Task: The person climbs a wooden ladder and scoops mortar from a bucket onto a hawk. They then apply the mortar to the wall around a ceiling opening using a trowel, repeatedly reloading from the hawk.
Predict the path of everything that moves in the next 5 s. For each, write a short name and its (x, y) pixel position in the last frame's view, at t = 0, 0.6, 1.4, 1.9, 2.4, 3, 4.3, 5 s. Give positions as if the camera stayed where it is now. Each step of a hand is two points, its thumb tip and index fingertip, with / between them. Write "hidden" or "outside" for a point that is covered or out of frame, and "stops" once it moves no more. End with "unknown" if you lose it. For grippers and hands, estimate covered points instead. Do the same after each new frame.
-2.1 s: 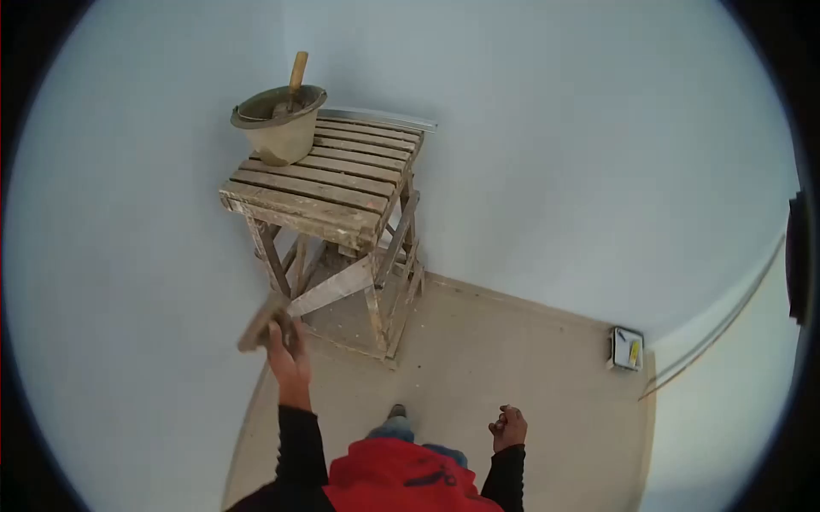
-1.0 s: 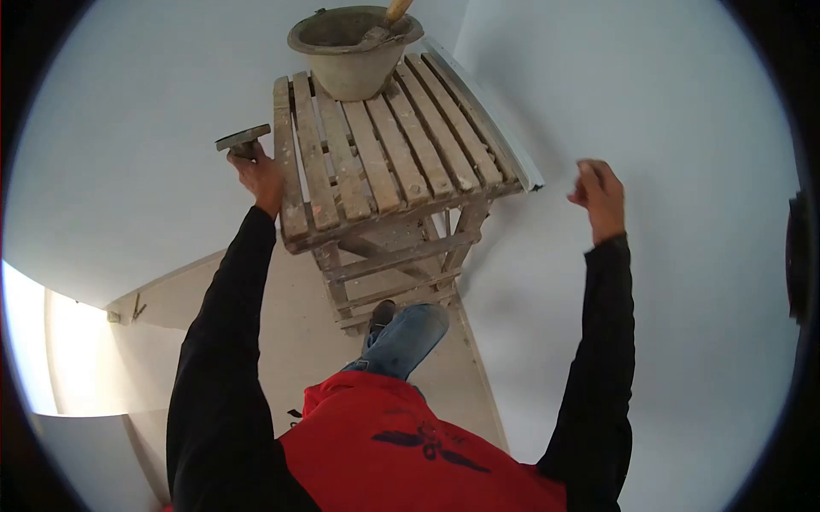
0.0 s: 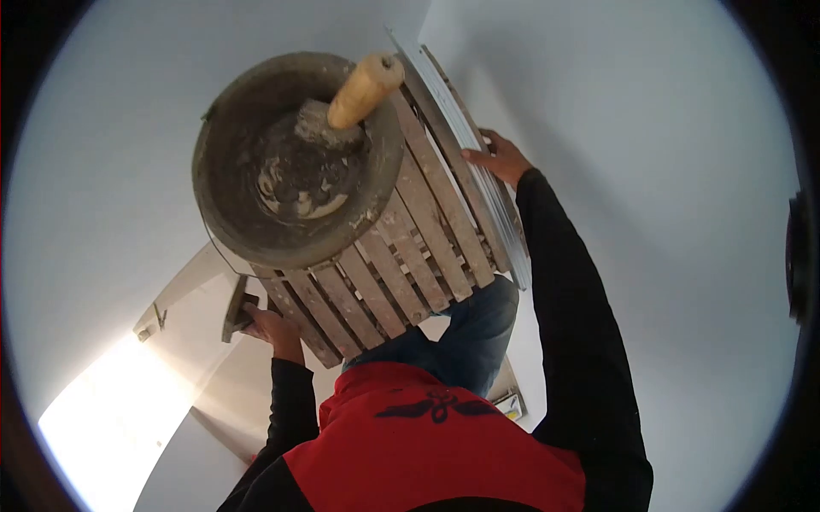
rectangular mortar hawk: (237, 308) (237, 306) (200, 505) (169, 501) (100, 208) (158, 118) (229, 46) hidden
wooden-handled trowel: (340, 118) (340, 118) (340, 118) (340, 118) (340, 118) (340, 118) (371, 72) (375, 110)
grey mortar bucket: (297, 161) (297, 161) (297, 161) (297, 161) (297, 161) (312, 160) (370, 189) (370, 189)
left hand: (245, 302)/(241, 305) (247, 303)/(246, 305) (203, 495)/(212, 504) (172, 499)/(171, 497) (97, 224)/(107, 212) (143, 133)/(165, 124) (229, 58)/(225, 51) unknown
right hand: (463, 154)/(479, 131) (476, 116)/(469, 132) (462, 128)/(456, 142) (465, 120)/(459, 143) (497, 100)/(502, 105) (433, 49)/(398, 103) (406, 49)/(443, 44) (403, 120)/(416, 120)

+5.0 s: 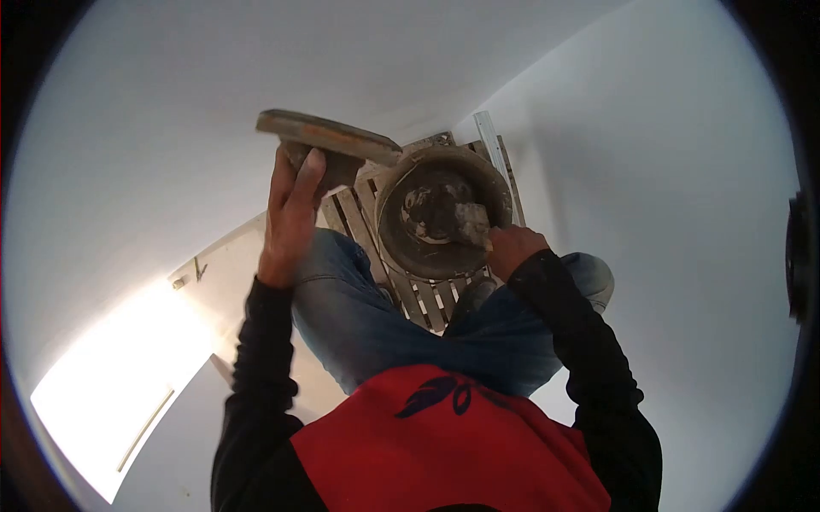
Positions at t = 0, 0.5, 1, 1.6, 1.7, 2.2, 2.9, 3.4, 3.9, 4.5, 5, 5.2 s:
rectangular mortar hawk: (328, 138) (312, 213) (494, 149) hidden hidden hidden hidden hidden hidden hidden hidden hidden
wooden-handled trowel: (475, 228) (466, 234) (528, 149) hidden hidden hidden hidden hidden hidden hidden hidden hidden
left hand: (315, 156)/(327, 132) (274, 222)/(292, 192) (531, 223)/(550, 156) unknown
right hand: (493, 256)/(496, 249) (538, 277)/(531, 261) (556, 257)/(587, 223) unknown

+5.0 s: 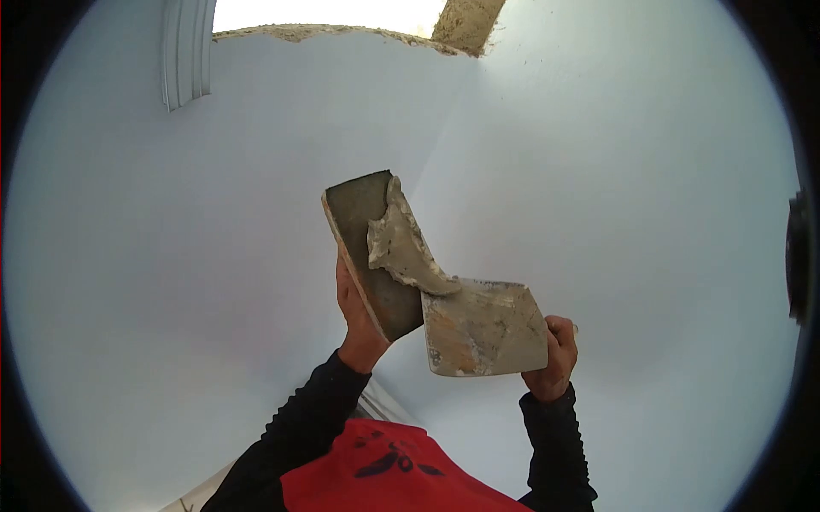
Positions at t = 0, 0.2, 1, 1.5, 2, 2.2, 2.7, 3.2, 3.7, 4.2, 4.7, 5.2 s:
rectangular mortar hawk: (381, 255) (380, 253) (397, 274) (390, 275) (390, 278) (391, 279) (391, 281) (393, 285) (386, 290) (393, 287) (375, 247) (336, 235)
wooden-handled trowel: (487, 329) (486, 320) outside outside outside outside outside outside outside outside outside (533, 40)
left hand: (343, 258)/(370, 231) (345, 252)/(375, 228) (361, 257)/(393, 237) (351, 258)/(381, 237) (350, 256)/(385, 237) unknown
right hand: (524, 346)/(528, 324) (524, 338)/(530, 316) (587, 30)/(596, 41) outside outside outside outside outside outside outside unknown

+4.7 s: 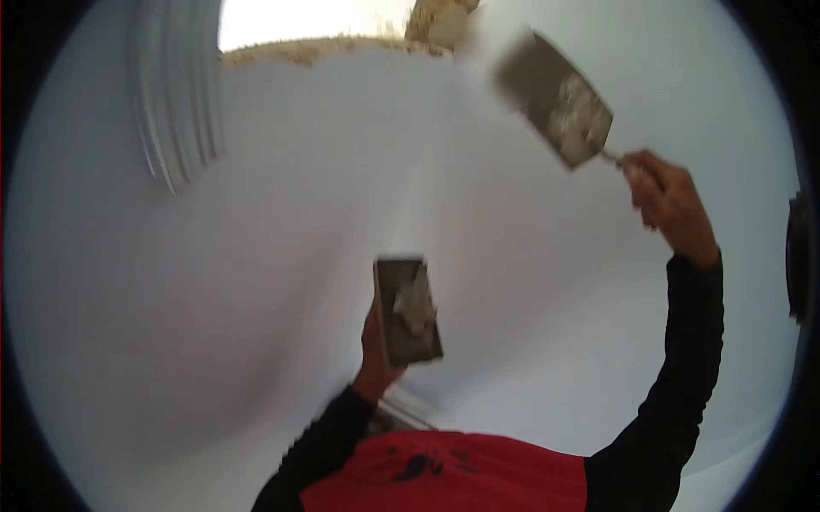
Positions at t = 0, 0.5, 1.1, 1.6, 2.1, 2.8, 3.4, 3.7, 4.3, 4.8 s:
rectangular mortar hawk: (407, 311) (407, 326) (394, 340) (359, 382) (348, 375) (350, 386) (355, 381) (355, 381) (350, 385) (356, 381)
wooden-handled trowel: (559, 102) (484, 284) outside (381, 17) (383, 19) outside (389, 27) (478, 48) (385, 10) (387, 24)
left hand: (378, 299)/(404, 282) (365, 300)/(402, 276) (366, 314)/(394, 301) (340, 370)/(355, 362) (331, 363)/(345, 353) (334, 377)/(348, 367) (338, 369)/(354, 365) (333, 369)/(350, 361) (332, 372)/(345, 378) (339, 369)/(353, 369)
right hand: (633, 166)/(625, 177) (572, 357)/(573, 340) (524, 40)/(545, 50) (432, 30)/(443, 27) (431, 30)/(436, 30) outside/(535, 6) (435, 41)/(451, 45) (529, 83)/(544, 92) (427, 16)/(445, 19) (433, 42)/(449, 46)

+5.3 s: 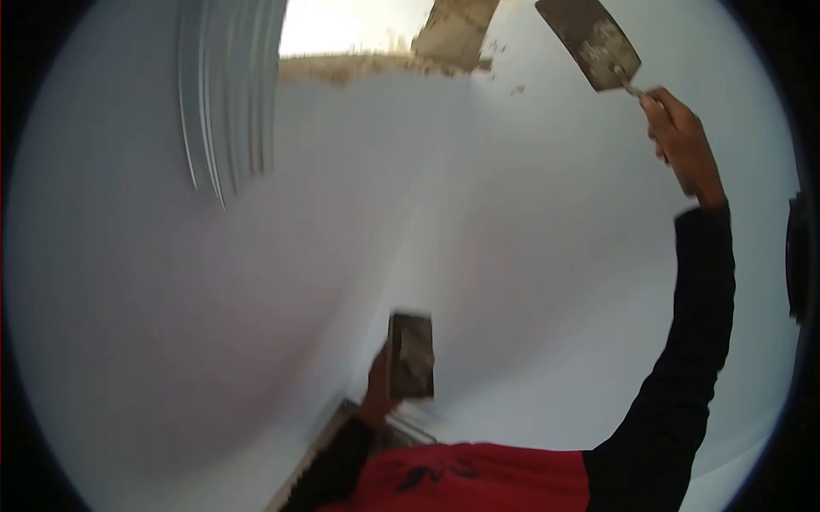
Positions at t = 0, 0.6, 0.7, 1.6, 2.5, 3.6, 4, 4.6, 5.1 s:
rectangular mortar hawk: (411, 355) (479, 303) (494, 298) (397, 388) (364, 393) (361, 398) (362, 397) (368, 398) (347, 399)
wooden-handled trowel: (592, 38) (569, 268) (570, 265) outside outside outside outside outside outside
left hand: (394, 349)/(410, 335) (456, 268)/(482, 245) (480, 264)/(496, 229) (380, 373)/(399, 371) (350, 390)/(364, 380) (343, 390)/(362, 385) (347, 395)/(362, 386) (353, 400)/(355, 384) (349, 405)/(348, 381)
right hand: (647, 100)/(645, 112) (650, 337)/(651, 316) (646, 333)/(653, 312) outside outside (470, 12)/(485, 14) outside outside outside

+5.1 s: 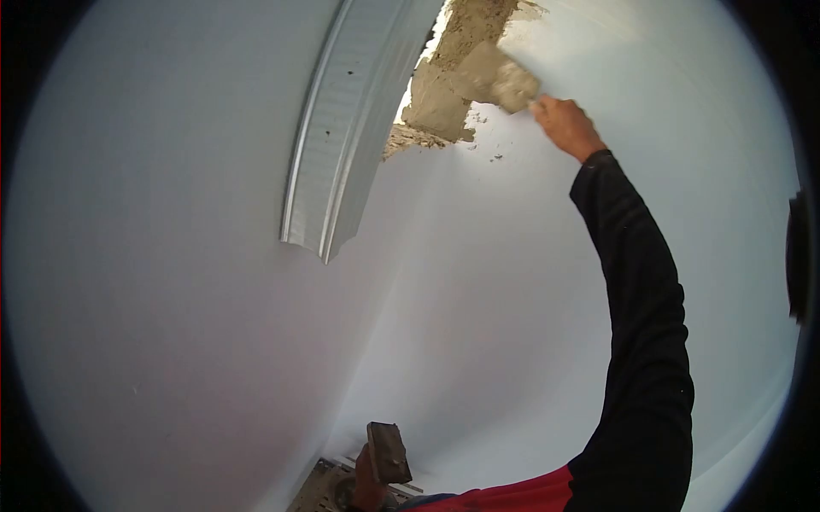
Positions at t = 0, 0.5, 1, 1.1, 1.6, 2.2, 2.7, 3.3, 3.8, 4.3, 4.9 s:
wooden-handled trowel: (500, 78) (491, 82) (468, 76) (443, 102) (476, 54) (495, 53) (487, 50) (442, 74) (450, 111) (492, 92) (558, 64)
left hand: (393, 458)/(387, 439) (381, 450)/(383, 438) (374, 446)/(375, 434) (371, 447)/(372, 436) (378, 454)/(377, 442) (392, 469)/(367, 446) (391, 469)/(368, 446) (395, 470)/(371, 447) (385, 456)/(384, 441) (402, 461)/(387, 448) (379, 450)/(382, 437)
right hand: (535, 106)/(542, 110) (525, 111)/(533, 115) (506, 100)/(515, 106) (479, 123)/(488, 125) (509, 77)/(514, 83) (529, 79)/(537, 84) (517, 74)/(520, 80) (477, 90)/(477, 92) (481, 131)/(492, 133) (528, 122)/(536, 124) (585, 107)/(584, 121)

